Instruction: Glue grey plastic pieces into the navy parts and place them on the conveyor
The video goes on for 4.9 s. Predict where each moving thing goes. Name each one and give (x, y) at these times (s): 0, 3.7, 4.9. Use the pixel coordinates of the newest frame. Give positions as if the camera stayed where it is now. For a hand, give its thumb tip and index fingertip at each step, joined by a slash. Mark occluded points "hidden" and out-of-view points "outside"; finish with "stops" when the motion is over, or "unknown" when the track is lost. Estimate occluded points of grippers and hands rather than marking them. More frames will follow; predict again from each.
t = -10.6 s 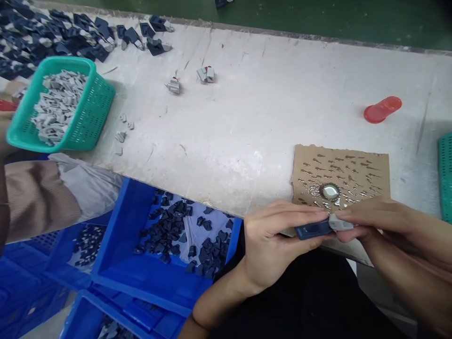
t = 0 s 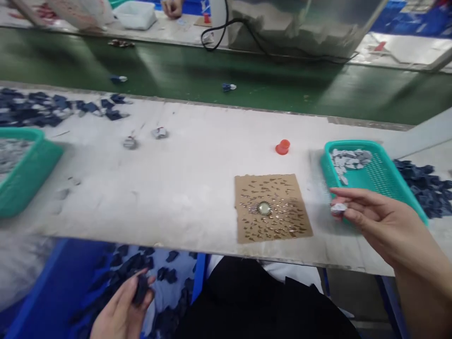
navy plastic part: (141, 287) (216, 90) (216, 90)
grey plastic piece: (339, 208) (223, 91) (223, 91)
grey plastic piece: hidden (326, 198) (266, 233)
right hand: (337, 210)/(333, 197) (325, 199)/(319, 194) (263, 231)/(265, 226)

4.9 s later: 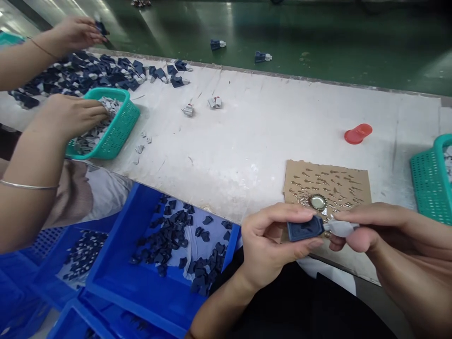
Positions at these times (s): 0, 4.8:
navy plastic part: (305, 229) (178, 46)
grey plastic piece: (341, 228) (185, 47)
right hand: (339, 225)/(341, 220) (433, 206)/(410, 205)

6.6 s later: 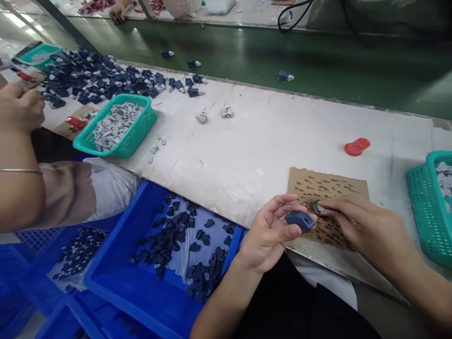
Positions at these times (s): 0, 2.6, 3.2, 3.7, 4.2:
navy plastic part: (300, 221) (378, 57) stops
grey plastic piece: (320, 207) hidden (301, 79) stops
navy plastic part: hidden hidden hidden (195, 227) (290, 225)
grey plastic piece: hidden hidden (442, 227) (427, 235) (312, 204)
left hand: (306, 232)/(295, 200) (190, 241)/(181, 238) (216, 250)/(211, 251) (216, 232)/(211, 225) (324, 251)/(306, 225)

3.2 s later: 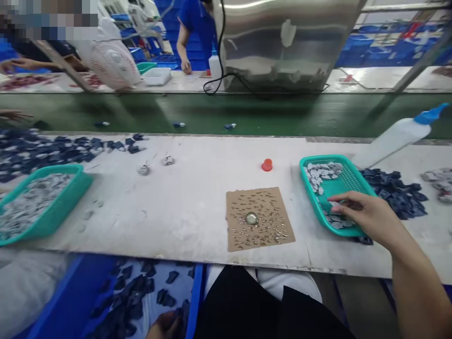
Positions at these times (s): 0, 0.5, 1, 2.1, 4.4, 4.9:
navy plastic part: hidden (149, 292) (250, 245) (262, 254) (234, 118) (234, 118)
grey plastic piece: (335, 205) (324, 215) (262, 219) (270, 252) (239, 118) (239, 118)
grey plastic piece: hidden hidden hidden hidden (334, 183) (320, 192)
left hand: (182, 311)/(177, 316) (157, 283)/(156, 278) (239, 257)/(229, 241) (236, 263)/(238, 258) unknown
right hand: (333, 205)/(329, 203) (316, 217)/(312, 213) (255, 222)/(249, 223) (255, 260)/(232, 265) (337, 179)/(329, 181) (322, 191)/(307, 185)

